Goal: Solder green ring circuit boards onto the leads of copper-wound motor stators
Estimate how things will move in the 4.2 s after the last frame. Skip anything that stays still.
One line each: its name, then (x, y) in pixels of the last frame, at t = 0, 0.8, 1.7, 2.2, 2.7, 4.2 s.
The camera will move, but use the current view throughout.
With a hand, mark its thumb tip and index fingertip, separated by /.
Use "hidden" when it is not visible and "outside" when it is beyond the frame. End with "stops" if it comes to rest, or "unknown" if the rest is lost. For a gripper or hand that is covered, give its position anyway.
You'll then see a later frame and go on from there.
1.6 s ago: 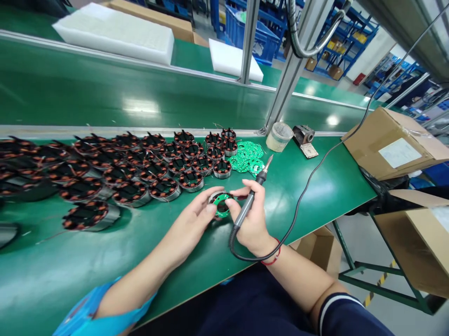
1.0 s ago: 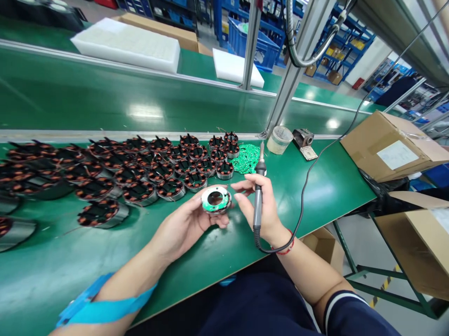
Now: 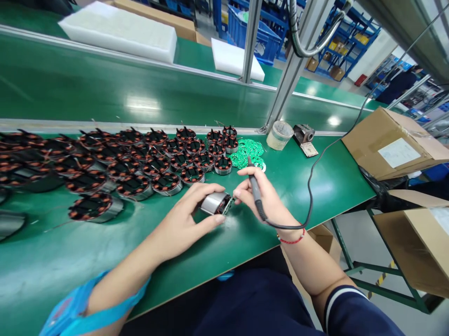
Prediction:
soldering iron: (255, 191) (251, 201) (248, 201) (245, 201) (237, 197) (253, 194)
stator with green ring board: (217, 203) (213, 199) (216, 199) (220, 200) (224, 200) outside
copper-wound stator: (8, 226) (8, 226) (8, 226) (8, 226) (8, 226) (49, 227)
left hand: (224, 215)/(225, 193) (222, 203)/(222, 187) (225, 211)/(219, 186) (223, 205)/(222, 189) (224, 206)/(220, 195) (81, 226)/(84, 214)
right hand: (233, 194)/(238, 178) (229, 200)/(235, 181) (215, 214)/(229, 180) (217, 209)/(233, 185) (222, 201)/(223, 185) (238, 198)/(239, 185)

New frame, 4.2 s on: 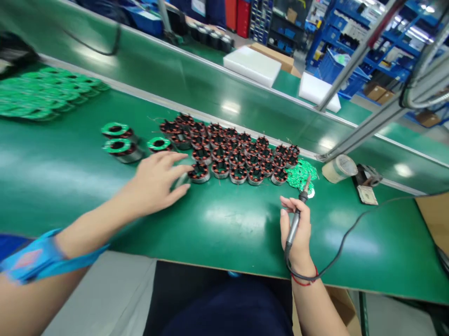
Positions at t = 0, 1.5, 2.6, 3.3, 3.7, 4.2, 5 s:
soldering iron: (297, 217) (311, 224) (312, 224) (311, 225) (308, 225) (300, 231) (303, 231)
copper-wound stator: (180, 176) (272, 203) (274, 197) (275, 198) (275, 197) (277, 199) (282, 199)
left hand: (185, 181)/(188, 174) (263, 207)/(262, 189) (265, 205)/(265, 182) (266, 205)/(264, 181) (265, 205)/(264, 179) (265, 206)/(264, 180) (266, 205)/(268, 183)
right hand: (281, 213)/(287, 202) (300, 215)/(297, 206) (297, 215)/(294, 210) (297, 217)/(293, 211) (295, 217)/(291, 210) (290, 223)/(285, 218) (291, 221)/(287, 214)

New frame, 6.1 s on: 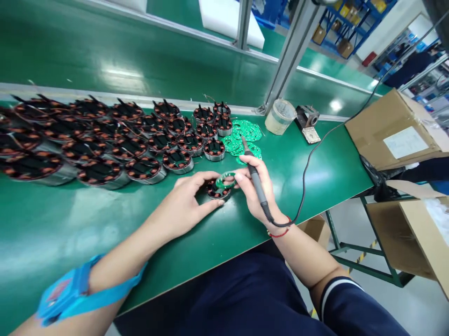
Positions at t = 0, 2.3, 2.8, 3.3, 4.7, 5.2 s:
soldering iron: (255, 181) hidden hidden (233, 184) (232, 189) (236, 182)
green ring circuit board: (226, 181) hidden hidden (216, 186) (215, 187) (222, 180)

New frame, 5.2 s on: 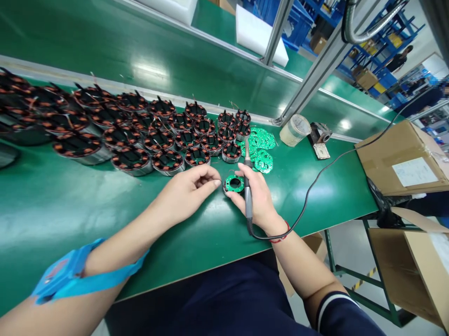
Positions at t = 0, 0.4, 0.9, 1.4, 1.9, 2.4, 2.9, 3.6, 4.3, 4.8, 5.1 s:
soldering iron: (248, 187) (242, 197) (275, 201) (267, 192) (255, 185) (238, 197) (257, 198) (274, 206) (246, 195) (242, 197) (245, 191)
copper-wound stator: (234, 187) (229, 190) (229, 190) (229, 190) (240, 183) (228, 194) (230, 190) (228, 191) (226, 190) (229, 193) (233, 186)
green ring circuit board: (234, 183) (229, 188) (229, 186) (229, 186) (241, 179) (228, 192) (230, 187) (229, 187) (227, 188) (230, 190) (235, 183)
left hand: (220, 182)/(217, 186) (224, 182)/(220, 185) (215, 183)/(213, 190) (216, 184)/(212, 190) (229, 193)/(223, 191) (227, 185)/(220, 188) (220, 183)/(215, 187) (214, 183)/(210, 187) (231, 199)/(226, 177) (230, 198)/(233, 183) (228, 195)/(228, 177)
right hand: (227, 193)/(235, 162) (227, 197)/(218, 176) (257, 192)/(243, 189) (247, 188)/(248, 166) (234, 190)/(244, 161) (221, 203)/(213, 182) (242, 188)/(236, 170) (254, 197)/(245, 191) (233, 189)/(235, 171) (224, 197)/(231, 173) (225, 191)/(234, 172)

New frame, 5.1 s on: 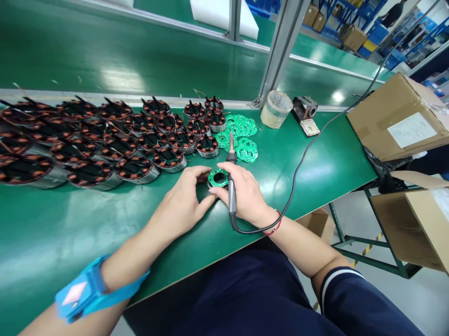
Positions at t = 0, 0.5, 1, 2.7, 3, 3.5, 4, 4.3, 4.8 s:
soldering iron: (232, 183) (232, 185) (236, 187) (254, 163) (251, 173) (254, 171) (265, 156) stops
stator with green ring board: hidden hidden outside outside outside outside outside outside (92, 48)
copper-wound stator: (218, 180) (217, 182) (217, 184) hidden outside outside hidden outside outside
green ring circuit board: (219, 177) (218, 180) (216, 181) hidden outside hidden hidden hidden hidden
stator with green ring board: hidden hidden outside outside outside outside hidden outside (92, 60)
stator with green ring board: hidden hidden outside outside outside outside outside outside (49, 54)
left hand: (214, 191)/(211, 172) (202, 184)/(207, 188) (206, 180)/(207, 185) outside outside outside outside outside unknown
right hand: (209, 188)/(215, 166) (210, 191)/(214, 168) (218, 188)/(218, 171) (235, 174)/(244, 159) (229, 178)/(238, 162) (233, 178)/(240, 163) (253, 153)/(256, 143) (251, 160)/(251, 151) (258, 148)/(254, 140)

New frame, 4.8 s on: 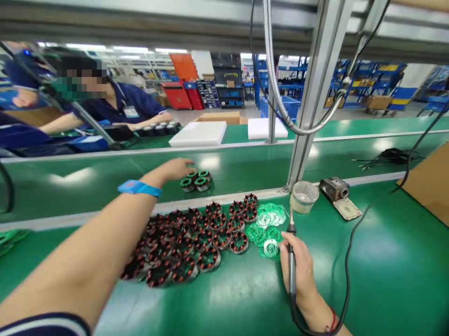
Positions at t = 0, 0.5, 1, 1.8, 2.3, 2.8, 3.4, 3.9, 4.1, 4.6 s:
soldering iron: (292, 257) (290, 251) (289, 245) (289, 299) (311, 304) (309, 305) (294, 305) (281, 288) (272, 299) (291, 293)
copper-wound stator: (154, 184) (169, 195) (169, 195) (169, 195) hidden hidden hidden hidden hidden hidden
copper-wound stator: (184, 270) (188, 265) (203, 292) (239, 290) (239, 287) (239, 287) (238, 288) (246, 293) (246, 300) (259, 301)
green ring circuit board: hidden hidden hidden hidden (258, 281) (258, 281) (258, 281) (251, 296) (250, 318) (278, 299)
right hand: (285, 243)/(281, 233) (278, 244)/(276, 232) (279, 247)/(277, 227) (274, 290)/(265, 269) (287, 295)/(287, 288) (283, 298)/(283, 293) (278, 292)/(271, 267) (247, 288)/(263, 259) (234, 323)/(256, 267) (269, 311)/(274, 268)

